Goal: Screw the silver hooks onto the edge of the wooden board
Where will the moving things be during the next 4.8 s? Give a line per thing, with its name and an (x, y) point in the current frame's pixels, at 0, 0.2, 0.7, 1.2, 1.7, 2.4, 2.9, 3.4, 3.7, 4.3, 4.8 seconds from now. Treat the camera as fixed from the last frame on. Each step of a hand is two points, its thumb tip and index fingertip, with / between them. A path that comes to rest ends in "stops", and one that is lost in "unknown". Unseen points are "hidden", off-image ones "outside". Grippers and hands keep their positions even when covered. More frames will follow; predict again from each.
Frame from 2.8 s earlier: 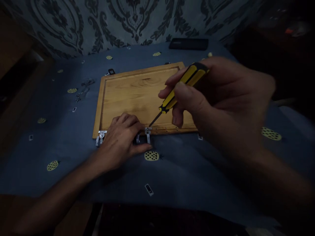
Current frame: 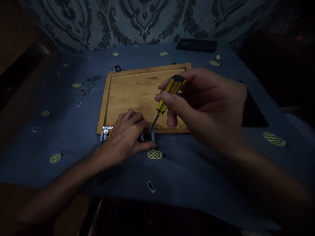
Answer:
yellow and black screwdriver: (166, 99) (165, 101) (151, 105) (150, 103) (150, 104) (162, 98) (160, 100) (156, 102) (147, 103) (149, 106) (163, 97)
right hand: (155, 99)/(161, 94) (152, 101)/(165, 99) (142, 111)/(142, 104) (138, 111)/(142, 102) (136, 106)/(142, 99) (147, 96)/(162, 93) (144, 100)/(161, 97) (143, 106)/(153, 95) (133, 111)/(142, 102) (126, 114)/(154, 107) (143, 96)/(165, 96)

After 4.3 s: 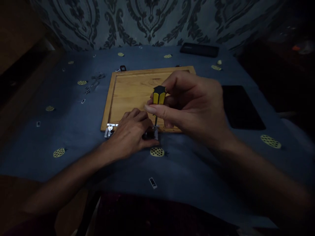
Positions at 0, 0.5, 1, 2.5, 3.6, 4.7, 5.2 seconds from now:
yellow and black screwdriver: (158, 103) (173, 95) (170, 97) (151, 102) (166, 96) (161, 100) (162, 100)
right hand: (137, 109)/(162, 104) (155, 93)/(174, 95) (153, 96)/(171, 97) (135, 113)/(152, 101) (153, 98)/(165, 95) (145, 113)/(163, 104) (143, 108)/(171, 103)

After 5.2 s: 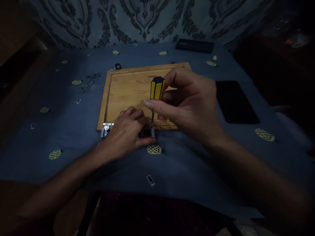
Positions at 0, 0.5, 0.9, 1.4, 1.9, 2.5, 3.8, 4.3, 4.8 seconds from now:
yellow and black screwdriver: (156, 97) (167, 91) (165, 92) (164, 92) (159, 97) (184, 78) (172, 99) (169, 103) (164, 104)
left hand: (154, 139)/(149, 125) (154, 140)/(148, 126) (153, 139)/(148, 126) (153, 139)/(148, 126) (152, 138)/(150, 124) (154, 138)/(147, 126) (155, 142)/(150, 125) (154, 142)/(150, 126) (159, 143)/(149, 128)
right hand: (136, 106)/(165, 99) (145, 97)/(176, 93) (143, 99)/(171, 96) (142, 101)/(170, 96) (146, 106)/(161, 105) (156, 85)/(182, 93) (169, 95)/(176, 92) (169, 98)/(175, 96) (167, 92)/(168, 96)

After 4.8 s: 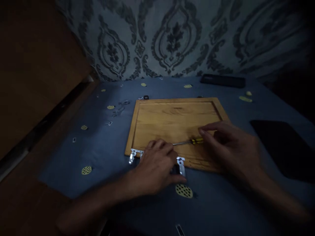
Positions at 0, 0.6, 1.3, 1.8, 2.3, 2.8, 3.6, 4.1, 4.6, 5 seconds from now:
small metal screw: hidden hidden hidden hidden hidden (164, 120) (181, 143) (184, 145) (188, 157) (183, 161)
left hand: (187, 183)/(174, 161) (189, 177)/(178, 162) (188, 177)/(179, 162) (190, 181)/(179, 154) (188, 181)/(179, 153) (184, 178)/(174, 160) (185, 180)/(177, 159) (189, 181)/(179, 157) (184, 180)/(177, 161) (183, 180)/(177, 162)
right hand: (197, 129)/(197, 131) (111, 118)/(112, 113) (117, 118)/(118, 112) (124, 117)/(125, 112) (127, 111)/(128, 109) (161, 119)/(167, 119) (180, 146)/(183, 143) (185, 147)/(185, 146) (188, 156)/(189, 158) (186, 162)/(185, 163)

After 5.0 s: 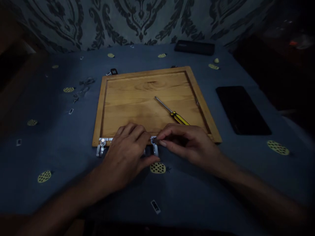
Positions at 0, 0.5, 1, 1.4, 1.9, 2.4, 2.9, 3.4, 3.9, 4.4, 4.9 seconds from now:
yellow and black screwdriver: (173, 114) (173, 114) (173, 114) (173, 114) (173, 114) (173, 114) (173, 115) (175, 115) (183, 111) (219, 104) (200, 117)
left hand: (158, 158)/(152, 141) (159, 158)/(153, 139) (159, 158)/(152, 140) (160, 158)/(152, 140) (159, 157)/(151, 140) (158, 157)/(150, 142) (157, 157)/(150, 141) (155, 155)/(149, 141) (153, 153)/(151, 141) (157, 156)/(150, 141) (158, 157)/(149, 141)
right hand: (159, 141)/(158, 142) (156, 143)/(154, 134) (154, 143)/(151, 130) (152, 144)/(150, 131) (151, 143)/(150, 131) (153, 138)/(153, 128) (175, 122)/(179, 118) (181, 123)/(183, 122) (186, 114)/(187, 110) (238, 93)/(229, 98) (206, 105)/(202, 100)

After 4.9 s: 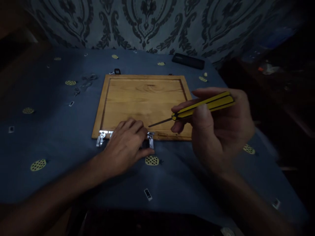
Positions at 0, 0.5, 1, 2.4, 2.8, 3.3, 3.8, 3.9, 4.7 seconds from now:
yellow and black screwdriver: (192, 111) (185, 117) (180, 119) (181, 124) (183, 122) (179, 121) (175, 122) (175, 122) (206, 116)
right hand: (197, 101)/(194, 98) (183, 110)/(184, 109) (177, 115)/(179, 108) (168, 123)/(177, 122) (168, 118)/(179, 121) (161, 124)/(175, 122) (164, 126)/(165, 123) (164, 125)/(165, 123) (180, 115)/(188, 115)

